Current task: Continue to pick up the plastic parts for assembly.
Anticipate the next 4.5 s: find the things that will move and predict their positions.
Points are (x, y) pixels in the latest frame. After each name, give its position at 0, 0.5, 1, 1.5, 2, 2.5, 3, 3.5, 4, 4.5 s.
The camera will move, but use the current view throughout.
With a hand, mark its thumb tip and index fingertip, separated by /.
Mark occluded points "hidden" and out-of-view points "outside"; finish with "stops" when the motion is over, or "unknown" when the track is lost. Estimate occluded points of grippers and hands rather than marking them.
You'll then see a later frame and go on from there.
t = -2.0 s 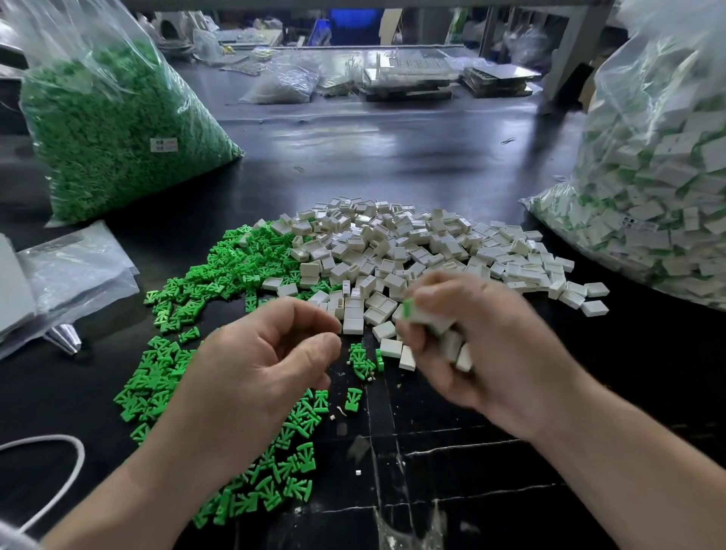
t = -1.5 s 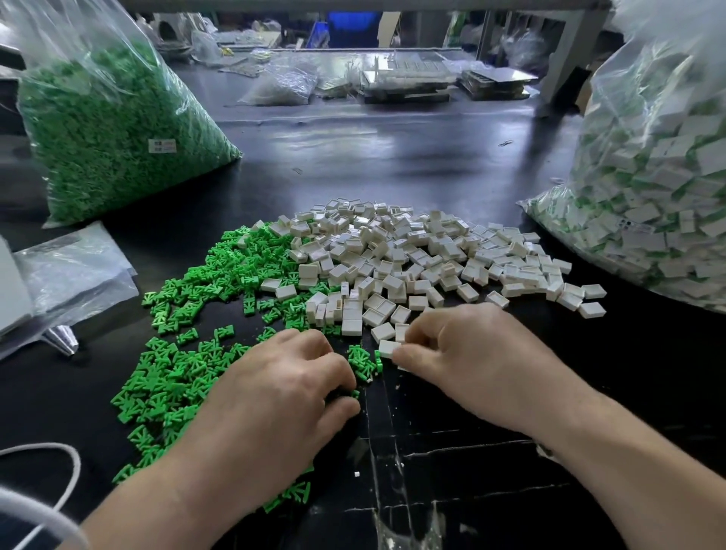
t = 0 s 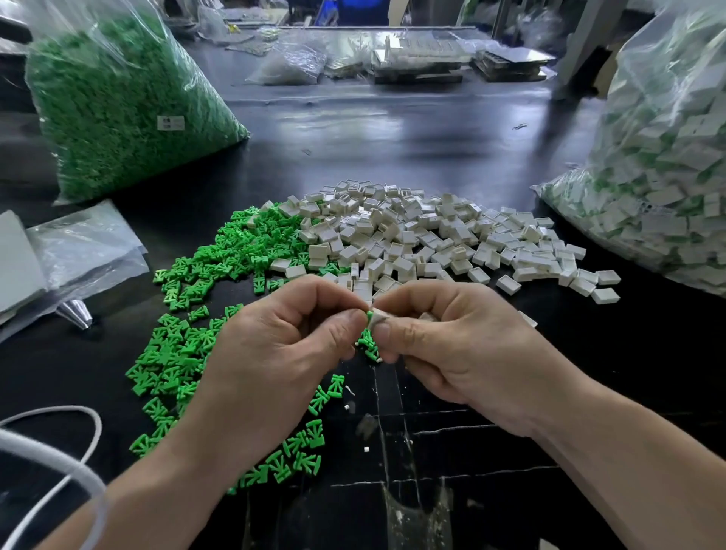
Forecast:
handful of assembled white-green parts: (427, 319) (432, 355) (433, 367) (433, 359) (429, 359) (441, 355) (483, 303) (462, 320) (447, 333) (435, 344)
white plastic housing: (378, 319) (380, 316) (375, 336) (377, 331) (383, 327) (389, 322) (470, 281) hidden hidden hidden
green plastic clip: (369, 315) (369, 315) (365, 334) (370, 329) (375, 323) (379, 317) (464, 267) hidden hidden hidden
white plastic housing: hidden hidden hidden hidden hidden hidden (410, 325) (399, 327) (400, 337) (392, 313)
green plastic clip: hidden hidden hidden hidden hidden hidden hidden hidden (381, 344) (377, 302)
left hand: (362, 325)/(370, 315) (365, 303)/(390, 302) (372, 316)/(381, 320) (383, 319)/(389, 307) (381, 321)/(384, 310) (373, 339)/(377, 316) (344, 311)/(337, 312) (373, 356)/(375, 312) (379, 346)/(374, 342) (379, 308)/(382, 303)
right hand: (371, 326)/(363, 326) (381, 316)/(397, 345) (378, 337)/(384, 355) (380, 319)/(364, 346) (374, 318)/(372, 340) (388, 321)/(385, 341) (464, 258)/(442, 266) (393, 323)/(392, 320) (392, 328)/(416, 336) (393, 317)/(376, 317)

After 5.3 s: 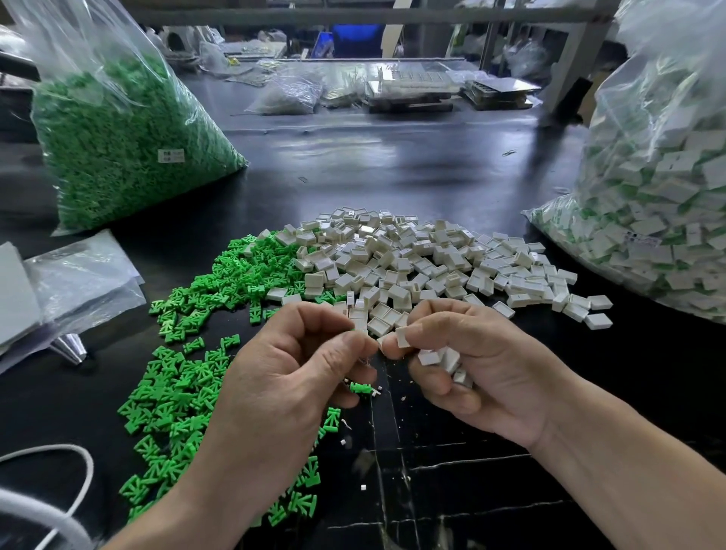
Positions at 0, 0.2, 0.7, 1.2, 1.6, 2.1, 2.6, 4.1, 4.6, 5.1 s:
handful of assembled white-green parts: (446, 363) (451, 354) (438, 368) (411, 394) (417, 390) (407, 393) (405, 402) (355, 492) (421, 399) (422, 414)
white plastic housing: (403, 338) (419, 329) (396, 339) (385, 344) (385, 343) (374, 349) (373, 354) (357, 432) hidden hidden
green plastic clip: (366, 335) (365, 334) (362, 333) (368, 341) (367, 343) (363, 345) (364, 356) hidden (365, 353) (366, 377)
left hand: (362, 349)/(362, 337) (357, 345)/(356, 341) (355, 344)/(353, 340) (357, 345)/(361, 349) (356, 345)/(359, 349) (350, 347)/(358, 354) (351, 356)/(361, 370) unknown
right hand: (401, 347)/(418, 341) (405, 333)/(417, 326) (390, 342)/(400, 338) (369, 351)/(350, 364) (375, 350)/(350, 345) (368, 354)/(360, 366) (364, 364)/(362, 382) (302, 436)/(305, 447) (366, 362)/(365, 389) (367, 384)/(376, 402)

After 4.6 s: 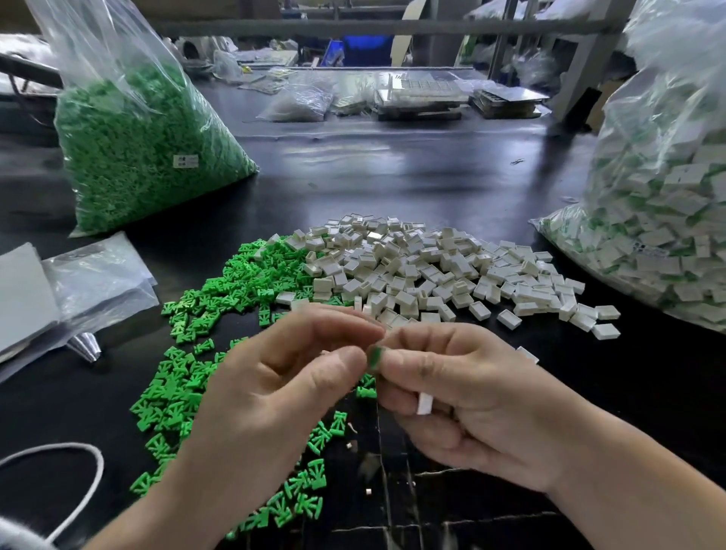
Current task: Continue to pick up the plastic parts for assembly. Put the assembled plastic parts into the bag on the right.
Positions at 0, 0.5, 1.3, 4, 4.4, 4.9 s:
handful of assembled white-green parts: (428, 404) (428, 419) (429, 426) hidden hidden hidden
green plastic clip: (373, 357) (374, 381) (371, 395) hidden hidden hidden
left hand: (365, 355)/(386, 336) (374, 386)/(380, 371) (375, 399)/(375, 386) (358, 353)/(348, 355) (353, 356)/(323, 281) (342, 379)/(343, 356)
right hand: (374, 366)/(373, 393) (375, 388)/(383, 406) (373, 400)/(383, 418) (508, 210)/(494, 188) (409, 290)/(431, 248) (390, 336)/(398, 338)

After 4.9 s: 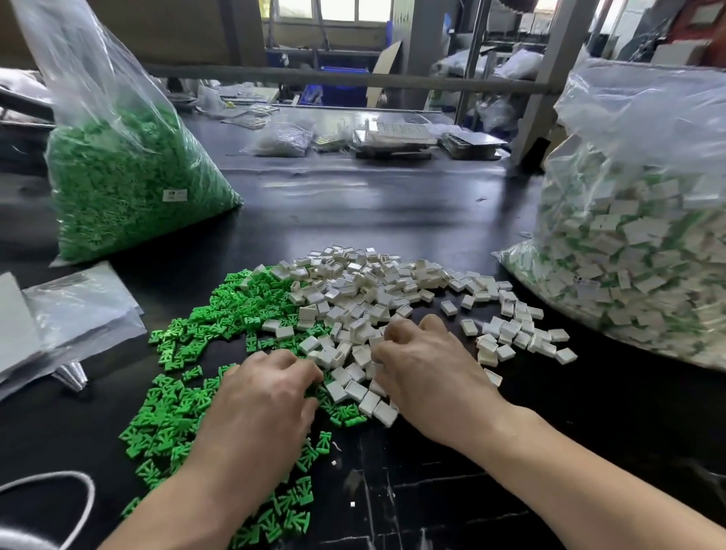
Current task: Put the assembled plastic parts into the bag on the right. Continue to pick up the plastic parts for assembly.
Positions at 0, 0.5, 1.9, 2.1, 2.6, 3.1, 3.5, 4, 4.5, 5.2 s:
white plastic housing: hidden hidden (356, 356) (360, 362) (369, 362) (362, 371) (370, 357) (380, 349) (367, 358) (360, 367)
left hand: (327, 401)/(328, 378) (330, 378)/(331, 376) (350, 362)/(347, 345) (349, 369)/(346, 342) (349, 366)/(349, 350) (347, 373)/(358, 354) (348, 375)/(357, 354) (360, 365)/(362, 355) (348, 378)/(358, 357) (360, 376)/(369, 348)
right hand: (371, 359)/(378, 361) (384, 353)/(376, 353) (364, 358)/(347, 352) (364, 361)/(361, 368) (359, 373)/(354, 361) (361, 378)/(340, 363) (365, 365)/(348, 344) (379, 358)/(392, 361) (361, 372)/(351, 368) (356, 365)/(348, 399)

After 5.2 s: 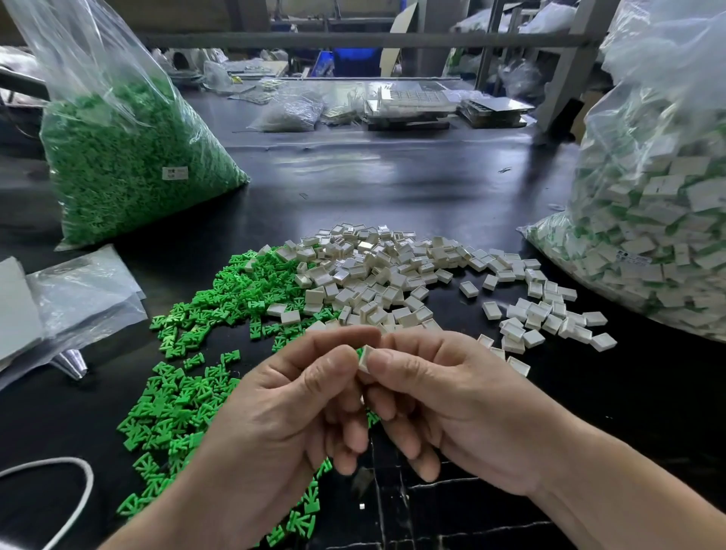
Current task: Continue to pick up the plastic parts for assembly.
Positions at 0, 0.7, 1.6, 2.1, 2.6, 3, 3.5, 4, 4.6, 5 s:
white plastic housing: (366, 359) (370, 385) (373, 381) (374, 378) hidden hidden hidden hidden hidden hidden
green plastic clip: (360, 353) (365, 382) (363, 374) (362, 369) hidden hidden hidden hidden hidden hidden
green plastic clip: hidden hidden hidden hidden hidden hidden hidden (365, 371) (343, 349) (354, 354)
left hand: (364, 374)/(378, 338) (367, 369)/(395, 361) (368, 371)/(380, 363) (366, 389)/(368, 373) (363, 390)/(339, 360) (359, 384)/(339, 386) (350, 355)/(361, 387) (362, 372)/(367, 374) (338, 350)/(346, 337) (348, 358)/(355, 351)
right hand: (361, 359)/(353, 396) (369, 384)/(363, 412) (361, 372)/(366, 411) (364, 377)/(363, 395) (370, 375)/(381, 360) (359, 374)/(371, 362) (352, 373)/(347, 359) (347, 386)/(361, 384) (366, 361)/(342, 348) (361, 362)/(345, 363)

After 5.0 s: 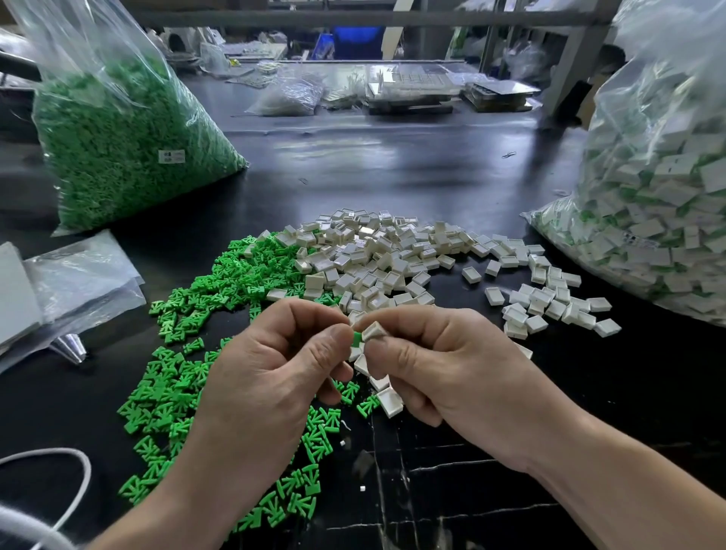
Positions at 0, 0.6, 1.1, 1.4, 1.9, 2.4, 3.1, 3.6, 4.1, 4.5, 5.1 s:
white plastic housing: hidden hidden hidden hidden hidden hidden (408, 390) (421, 382) (461, 353) hidden hidden
white plastic housing: (373, 332) (362, 346) (364, 347) (365, 358) (362, 349) (360, 348) (356, 346) (376, 352) (444, 332) hidden hidden
green plastic clip: (355, 338) (356, 336) (350, 345) (354, 357) hidden hidden (348, 340) (359, 346) (431, 332) hidden hidden
left hand: (349, 341)/(356, 335) (357, 337)/(352, 334) (350, 333)/(385, 327) (355, 344)/(381, 342) (362, 339)/(382, 324) (362, 343)/(371, 338) (343, 351)/(358, 336) (357, 356)/(356, 329) (365, 381)/(368, 352) (376, 377)/(368, 370) (395, 378)/(395, 337)
right hand: (362, 346)/(346, 347) (360, 355)/(358, 375) (371, 349)/(373, 368) (369, 358)/(367, 377) (368, 344)/(359, 359) (360, 352)/(358, 373) (359, 345)/(372, 380) (369, 351)/(380, 367) (420, 319)/(400, 302) (374, 342)/(374, 349) (369, 338)/(379, 373)

